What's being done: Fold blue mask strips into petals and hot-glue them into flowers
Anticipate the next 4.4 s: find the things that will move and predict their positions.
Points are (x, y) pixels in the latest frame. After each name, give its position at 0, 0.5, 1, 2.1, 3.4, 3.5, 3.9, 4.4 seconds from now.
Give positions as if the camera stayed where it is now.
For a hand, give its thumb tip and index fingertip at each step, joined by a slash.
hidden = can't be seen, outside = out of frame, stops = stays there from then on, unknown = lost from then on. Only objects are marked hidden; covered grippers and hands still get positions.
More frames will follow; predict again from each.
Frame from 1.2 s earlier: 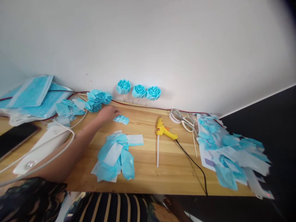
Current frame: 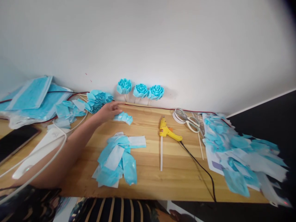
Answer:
small row of folded blue petals: (123, 118) (117, 120) stops
left hand: (122, 111)/(124, 104) (115, 114)/(118, 113) (115, 130)/(119, 126) (112, 131)/(120, 127) (114, 131)/(121, 123) (114, 131)/(121, 123) (117, 133)/(123, 128) (119, 138)/(125, 132)

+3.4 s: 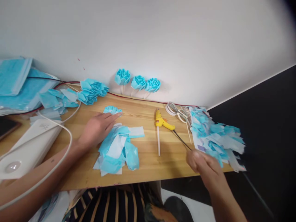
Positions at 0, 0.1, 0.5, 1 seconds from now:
left hand: (114, 121)/(121, 114) (114, 121)/(120, 114) (118, 123)/(122, 119) (121, 127)/(125, 123)
right hand: (192, 151)/(197, 169) (193, 176)/(200, 196) (177, 202)/(166, 194) (166, 127)/(164, 118)

